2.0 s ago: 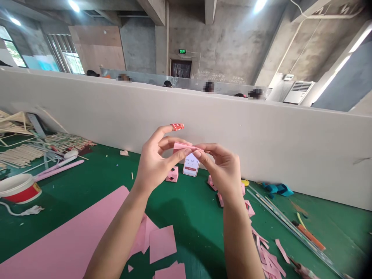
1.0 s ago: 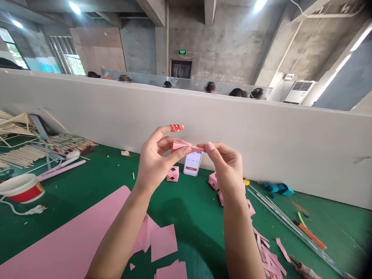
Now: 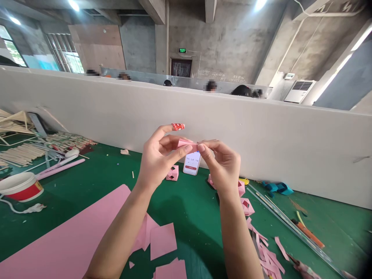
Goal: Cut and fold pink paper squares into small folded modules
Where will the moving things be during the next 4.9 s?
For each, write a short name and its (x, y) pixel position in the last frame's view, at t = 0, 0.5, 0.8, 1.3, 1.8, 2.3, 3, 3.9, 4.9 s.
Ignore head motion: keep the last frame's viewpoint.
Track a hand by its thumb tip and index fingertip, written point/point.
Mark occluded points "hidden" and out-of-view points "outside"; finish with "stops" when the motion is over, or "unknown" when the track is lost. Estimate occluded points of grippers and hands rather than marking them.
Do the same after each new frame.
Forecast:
small folded pink paper: (188, 145) (189, 144) (191, 145) (193, 146) (192, 148) (191, 150) (191, 152) (191, 155) (187, 155)
right hand: (199, 146)/(197, 148) (196, 146)/(195, 148) (199, 146)/(197, 147) (201, 144)/(199, 145) (199, 144)/(198, 147) (198, 145)/(197, 147) (196, 146)/(196, 150) (196, 147)/(196, 151) (190, 146)/(190, 149)

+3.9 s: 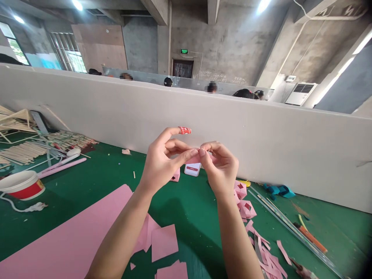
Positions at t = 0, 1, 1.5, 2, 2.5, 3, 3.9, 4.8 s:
small folded pink paper: (195, 157) (191, 156) (173, 187) (173, 190) (172, 188) (170, 186) (170, 186) (173, 191)
left hand: (201, 150)/(189, 133) (193, 148)/(187, 136) (174, 181)/(170, 176) (174, 183)/(170, 177) (173, 184)/(169, 177) (171, 180)/(168, 175) (170, 179)/(166, 176) (171, 187)/(172, 179)
right hand: (201, 149)/(200, 153) (194, 147)/(193, 150) (173, 182)/(174, 184) (174, 184)/(175, 186) (174, 186)/(176, 187) (176, 183)/(176, 185) (178, 183)/(180, 185) (174, 183)/(175, 186)

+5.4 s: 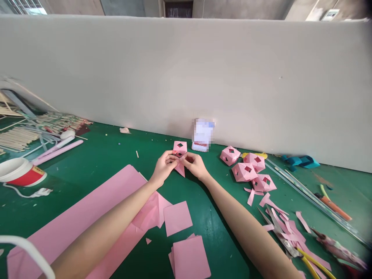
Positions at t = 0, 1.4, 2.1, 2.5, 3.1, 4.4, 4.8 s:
small folded pink paper: (181, 167) (185, 169) (207, 215) (205, 216) (202, 209) (207, 213) (207, 216)
left hand: (179, 160)/(176, 153) (182, 166)/(180, 158) (208, 209)/(202, 200) (208, 209)/(200, 198) (199, 202)/(194, 194) (205, 213)/(197, 195) (208, 216)/(201, 197)
right hand: (180, 159)/(182, 163) (191, 167)/(191, 164) (218, 212)/(214, 207) (212, 213)/(210, 215) (209, 215)/(207, 203) (222, 213)/(215, 206) (221, 213)/(213, 204)

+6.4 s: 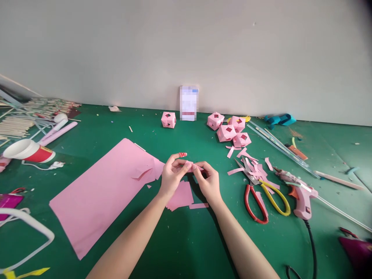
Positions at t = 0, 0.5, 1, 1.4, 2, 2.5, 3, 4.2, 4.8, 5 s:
small folded pink paper: (190, 167) (190, 172) (185, 168) (192, 173) (191, 179) (204, 172) (189, 172) (189, 171) (188, 168) (186, 167)
left hand: (191, 163)/(185, 157) (192, 165)/(187, 159) (184, 163)/(181, 161) (190, 165)/(188, 160) (189, 169)/(191, 162) (186, 169)/(188, 164) (188, 162)/(185, 158) (189, 163)/(183, 159) (186, 160)/(180, 154) (185, 159)/(179, 153)
right hand: (193, 165)/(191, 170) (194, 167)/(194, 169) (200, 163)/(200, 166) (197, 163)/(196, 170) (193, 166)/(193, 173) (210, 160)/(209, 169) (195, 164)/(194, 169) (197, 169)/(198, 171) (199, 166)/(199, 167) (194, 164)/(195, 162)

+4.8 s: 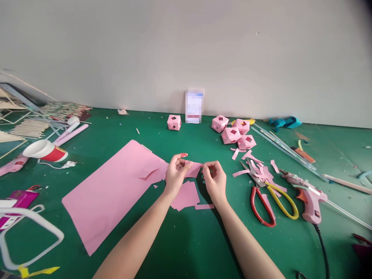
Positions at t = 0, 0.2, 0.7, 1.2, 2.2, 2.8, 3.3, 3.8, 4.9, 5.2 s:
right hand: (204, 167)/(204, 169) (199, 165)/(200, 163) (199, 165)/(198, 169) (198, 169)/(199, 176) (205, 163)/(202, 162) (204, 167)/(202, 162) (205, 163)/(205, 161) (199, 166)/(198, 171) stops

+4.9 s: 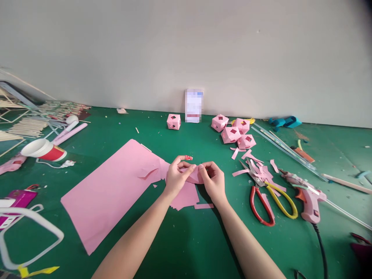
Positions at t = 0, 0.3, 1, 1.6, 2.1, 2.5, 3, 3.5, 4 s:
small folded pink paper: (194, 174) (194, 174) (194, 172) (191, 167) (191, 167) (189, 166) (186, 164) (188, 163) (184, 163)
narrow pink paper strip: hidden hidden hidden hidden hidden (203, 162) (195, 161) (199, 159) (206, 157)
left hand: (195, 164)/(190, 159) (195, 164)/(189, 160) (194, 163)/(189, 161) (193, 162)/(189, 158) (196, 164)/(190, 159) (195, 163)/(189, 160) (191, 160)/(184, 156) (196, 165)/(185, 152) (194, 162)/(183, 152)
right hand: (200, 164)/(200, 170) (200, 164)/(200, 170) (203, 163)/(202, 170) (202, 164)/(200, 170) (203, 163)/(202, 171) (205, 162)/(204, 171) (202, 163)/(199, 170) (204, 162)/(201, 169) (209, 160)/(206, 169)

